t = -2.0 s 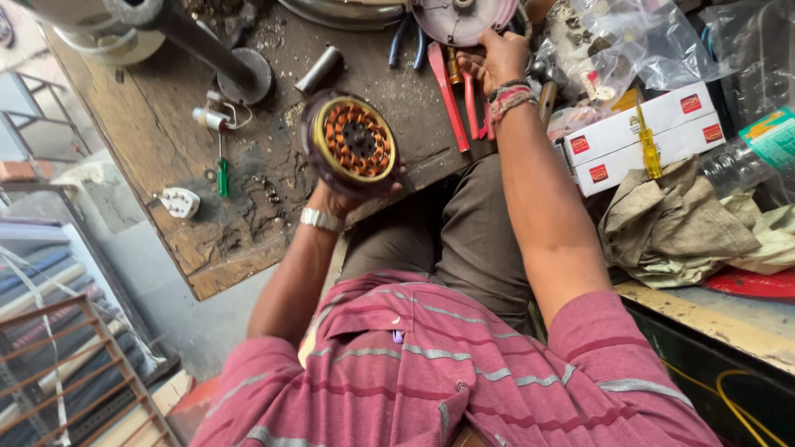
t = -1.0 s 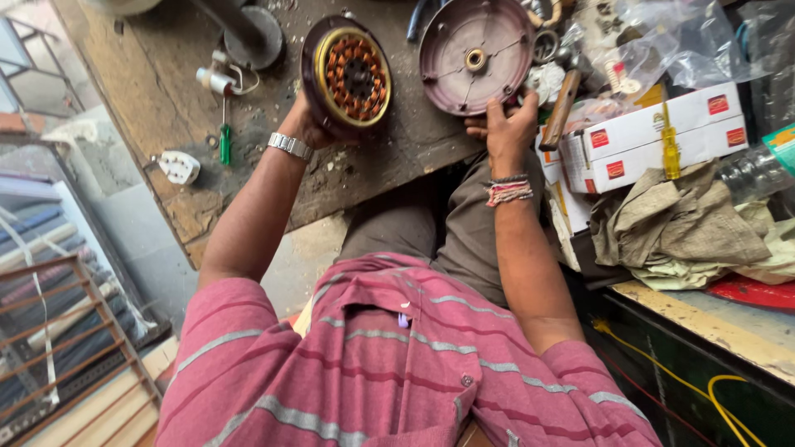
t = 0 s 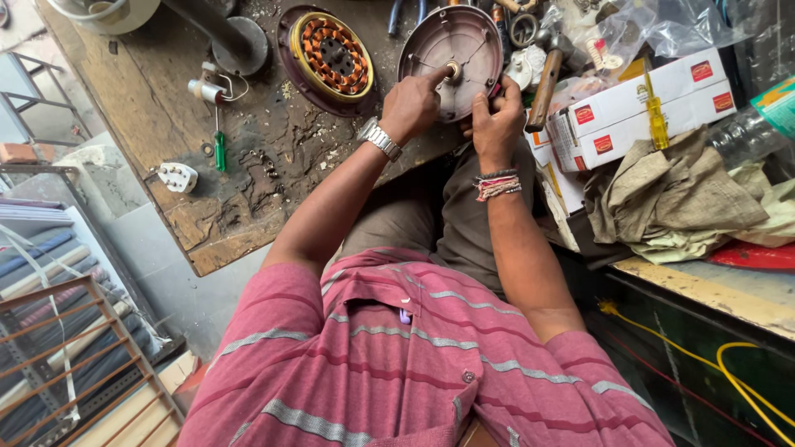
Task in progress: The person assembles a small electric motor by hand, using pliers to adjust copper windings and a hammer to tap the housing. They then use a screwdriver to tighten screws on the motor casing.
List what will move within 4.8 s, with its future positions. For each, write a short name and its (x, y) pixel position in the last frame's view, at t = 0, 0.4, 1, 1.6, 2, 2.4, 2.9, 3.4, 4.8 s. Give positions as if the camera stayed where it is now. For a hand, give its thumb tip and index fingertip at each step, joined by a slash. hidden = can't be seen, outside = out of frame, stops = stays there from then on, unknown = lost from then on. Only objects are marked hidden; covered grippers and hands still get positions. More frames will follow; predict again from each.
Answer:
round maroon motor cover: (452, 65) (450, 64) (449, 63) (431, 60) stops
small beige oil bottle with red nozzle: hidden hidden hidden hidden hidden hidden (483, 84) (477, 67) (472, 66)
left hand: (425, 94)/(449, 66) (430, 92)/(449, 66) (433, 95)/(446, 69) (435, 90)/(428, 56) (439, 99)/(417, 59) (440, 104)/(420, 62) (443, 106)/(416, 67) (443, 104)/(427, 69) (442, 105)/(424, 67)
right hand: (480, 93)/(498, 73) (479, 90)/(496, 72) (478, 89)/(495, 71) (474, 87)/(491, 72) outside unknown

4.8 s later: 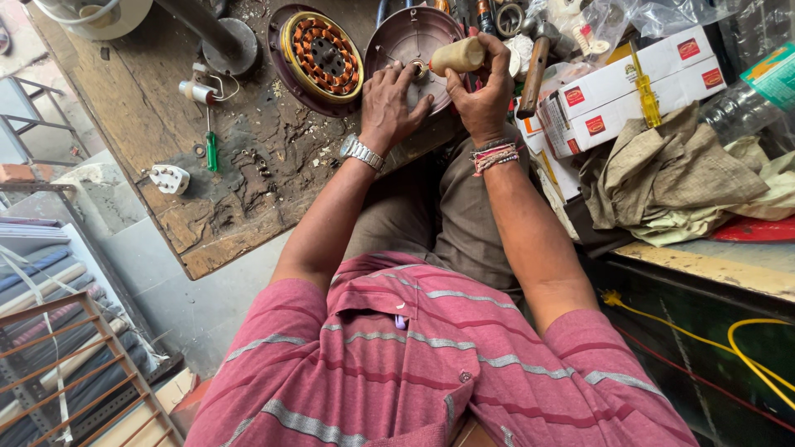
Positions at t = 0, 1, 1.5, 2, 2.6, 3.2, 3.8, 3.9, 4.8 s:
small beige oil bottle with red nozzle: (456, 57) (537, 13) hidden hidden hidden hidden hidden hidden hidden
left hand: (429, 99)/(409, 63) (430, 96)/(415, 65) (431, 93)/(414, 56) (427, 93)/(411, 57) (430, 104)/(417, 73) (432, 104)/(411, 80) (435, 108)/(411, 72) (431, 109)/(410, 80) (424, 116)/(413, 100)
right hand: (447, 71)/(478, 35) (548, 28)/(563, 15) unknown

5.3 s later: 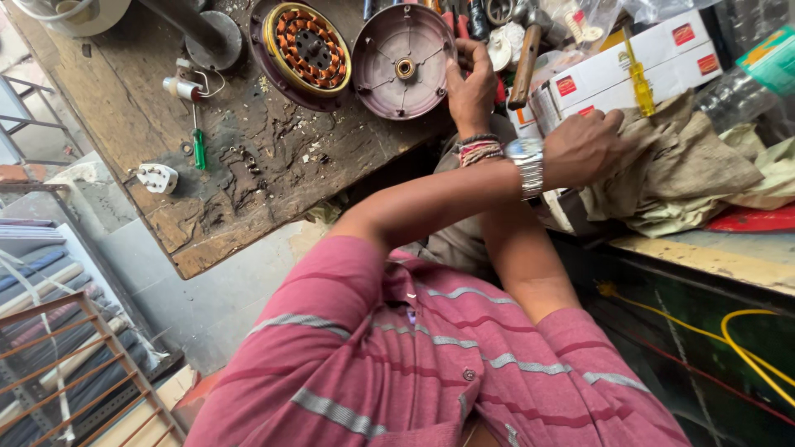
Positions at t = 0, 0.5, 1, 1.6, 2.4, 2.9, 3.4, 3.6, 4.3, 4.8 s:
motor stator with copper windings in maroon housing: (304, 51) (304, 51) (304, 51) (304, 51) (301, 58) (301, 52) (339, 56) (352, 57) (348, 58) (345, 52)
round maroon motor cover: (404, 63) (408, 65) (407, 66) (407, 68) (397, 70) (403, 145) (347, 160) stops
red chisel: (438, 46) (438, 46) (438, 46) (438, 46) (438, 46) (438, 46) (438, 46) (438, 46) (411, 22) (438, 49)
crumpled khaki rag: (667, 164) (668, 170) (667, 170) (663, 174) (633, 174) stops
left hand: (614, 152)/(621, 143) (613, 153)/(616, 145) (610, 152)/(615, 145) (608, 151)/(610, 148) (246, 83)/(269, 87) (266, 17)/outside unknown
right hand: (451, 61)/(458, 46) (452, 64)/(460, 46) (452, 65)/(458, 49) (453, 66)/(460, 51) (445, 67)/(455, 64) (446, 132)/(455, 128) (423, 104)/(427, 87) (434, 85)/(433, 64) (407, 37)/(418, 11) (416, 68)/(424, 51)

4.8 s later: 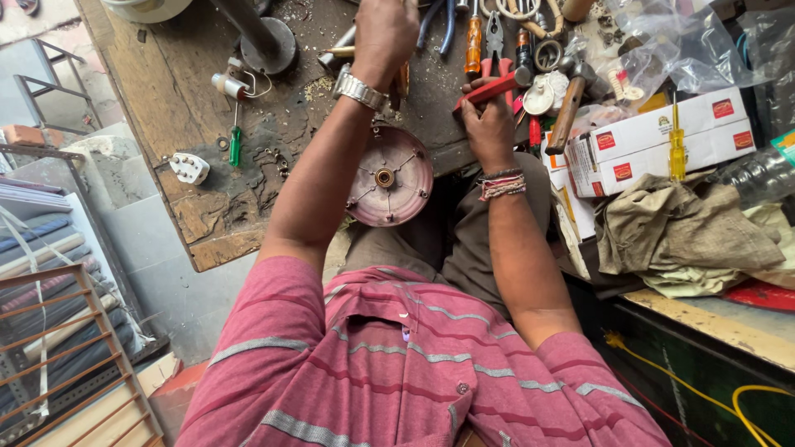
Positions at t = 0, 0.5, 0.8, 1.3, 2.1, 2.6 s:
motor stator with copper windings in maroon housing: (399, 77) (420, 66) (432, 67) (433, 80) stops
red chisel: (492, 88) (512, 109) (531, 109) (429, 148) (426, 38) (424, 43)
wooden-handled hammer: (568, 107) (568, 107) (568, 107) (568, 107) (578, 92) (589, 82)
left hand: (411, 2)/(410, 13) (399, 21)/(397, 3) (406, 19)/outside (450, 176)/(461, 162) (405, 3)/outside (414, 20)/(402, 2)
right hand: (465, 101)/(475, 87) (480, 111)/(494, 94) (500, 122)/(517, 99) (449, 193)/(474, 128) (567, 116)/(594, 76) (566, 130)/(603, 92)

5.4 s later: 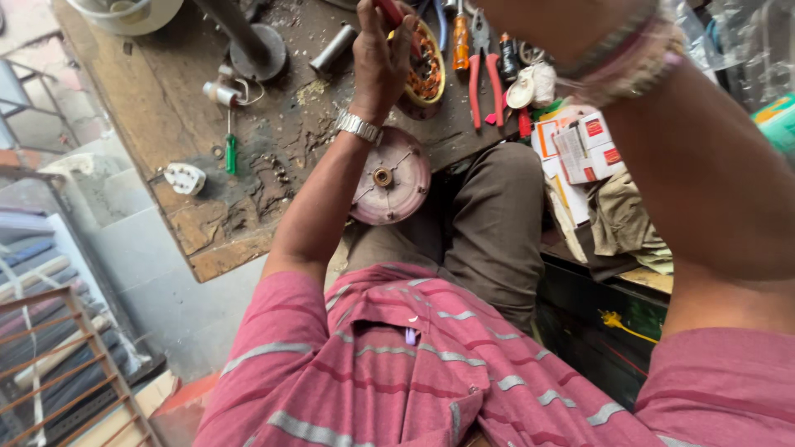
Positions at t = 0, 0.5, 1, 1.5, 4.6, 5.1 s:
red chisel: (395, 19) (405, 11) (414, 4) (413, 13) (399, 19) (400, 16)
wooden-handled hammer: hidden (585, 20) (480, 63) (477, 44) hidden hidden
left hand: (411, 16)/outside outside outside outside (409, 13)/outside (410, 12)/outside

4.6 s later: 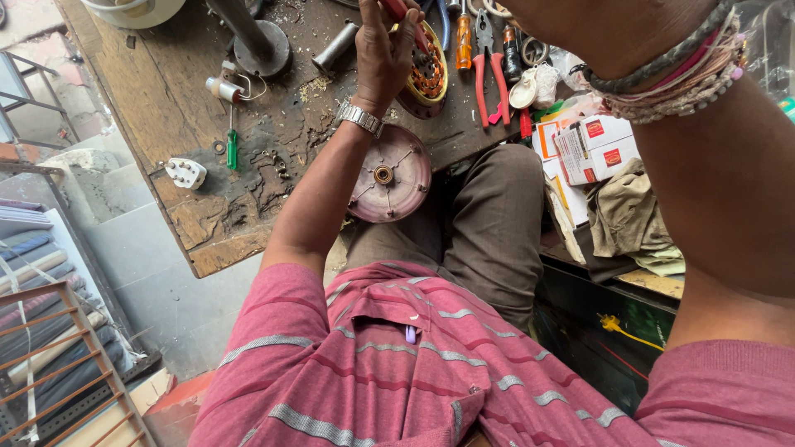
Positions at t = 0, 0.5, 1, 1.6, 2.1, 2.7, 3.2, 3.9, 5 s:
red chisel: (404, 17) (405, 14) (404, 13) (388, 12) (389, 4) (413, 16) (392, 9) outside (402, 19)
wooden-handled hammer: hidden hidden hidden (475, 60) (475, 48) (474, 56) (531, 44) (590, 2) hidden
left hand: (414, 12)/outside (415, 10)/outside (407, 5)/outside (403, 15)/(385, 6) (398, 1)/outside outside outside outside (412, 11)/outside

